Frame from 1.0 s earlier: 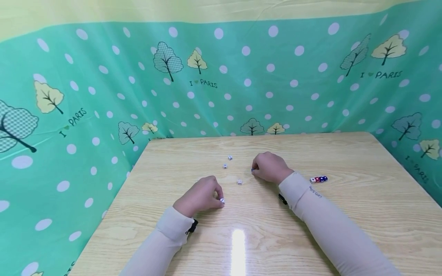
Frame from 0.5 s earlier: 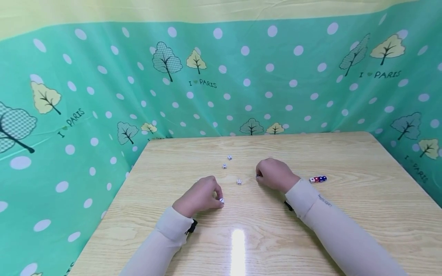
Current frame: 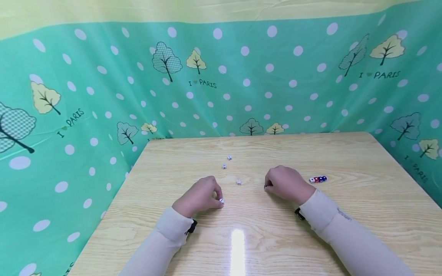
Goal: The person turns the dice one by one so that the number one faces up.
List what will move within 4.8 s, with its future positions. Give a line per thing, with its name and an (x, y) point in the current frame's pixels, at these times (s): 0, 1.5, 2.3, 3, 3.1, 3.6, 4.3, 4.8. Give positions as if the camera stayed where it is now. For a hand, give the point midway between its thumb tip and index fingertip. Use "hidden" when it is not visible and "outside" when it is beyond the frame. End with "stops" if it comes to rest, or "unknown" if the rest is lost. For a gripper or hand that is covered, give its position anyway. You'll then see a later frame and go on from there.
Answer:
blue die: (265, 189) (278, 206) (276, 206) stops
right hand: (266, 192) (277, 210) (275, 209) (275, 212) stops

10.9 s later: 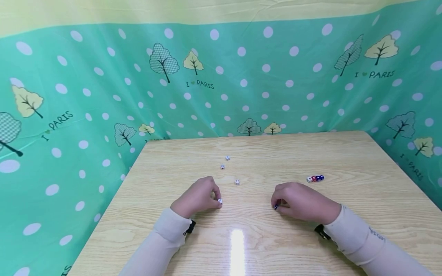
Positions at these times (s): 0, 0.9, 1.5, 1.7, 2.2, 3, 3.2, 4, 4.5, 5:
blue die: (276, 206) (277, 206) (277, 206) (277, 207) (276, 207) (275, 207) (275, 207) (277, 207) (287, 192) (300, 183)
right hand: (274, 211) (276, 210) (274, 210) (274, 211) (274, 212) (275, 211) (275, 211) (276, 211) (287, 196) (299, 186)

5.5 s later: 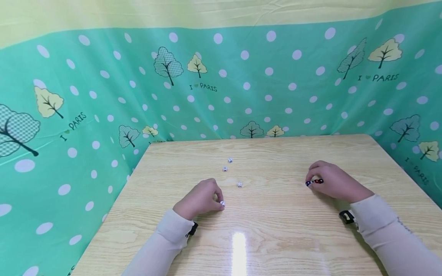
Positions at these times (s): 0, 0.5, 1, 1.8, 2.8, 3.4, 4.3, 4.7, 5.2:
white die: (240, 185) (240, 185) (240, 185) (240, 185) (240, 185) (240, 186) (267, 207) (274, 215) (276, 217)
right hand: (308, 186) (309, 185) (307, 185) (307, 185) (247, 187) (239, 189) (266, 212) (272, 220) (274, 221)

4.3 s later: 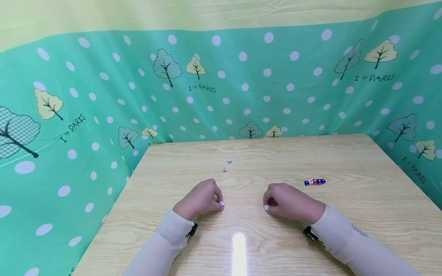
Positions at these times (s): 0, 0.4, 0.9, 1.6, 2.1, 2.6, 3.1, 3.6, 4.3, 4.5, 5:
white die: (267, 207) (273, 215) (275, 216) (274, 213) (275, 207) (275, 206) stops
right hand: (265, 211) (271, 219) (273, 221) (272, 216) (273, 211) stops

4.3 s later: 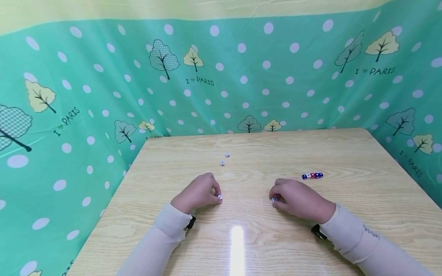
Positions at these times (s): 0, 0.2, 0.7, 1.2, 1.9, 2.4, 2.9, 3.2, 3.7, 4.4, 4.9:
white die: (274, 199) (274, 199) (273, 198) (275, 199) (275, 198) (275, 198) (274, 198) (274, 197) (276, 198) (278, 198) (283, 191)
right hand: (271, 205) (271, 205) (272, 203) (274, 202) (274, 202) (271, 203) (272, 202) (273, 202) (275, 202) (276, 202) (281, 195)

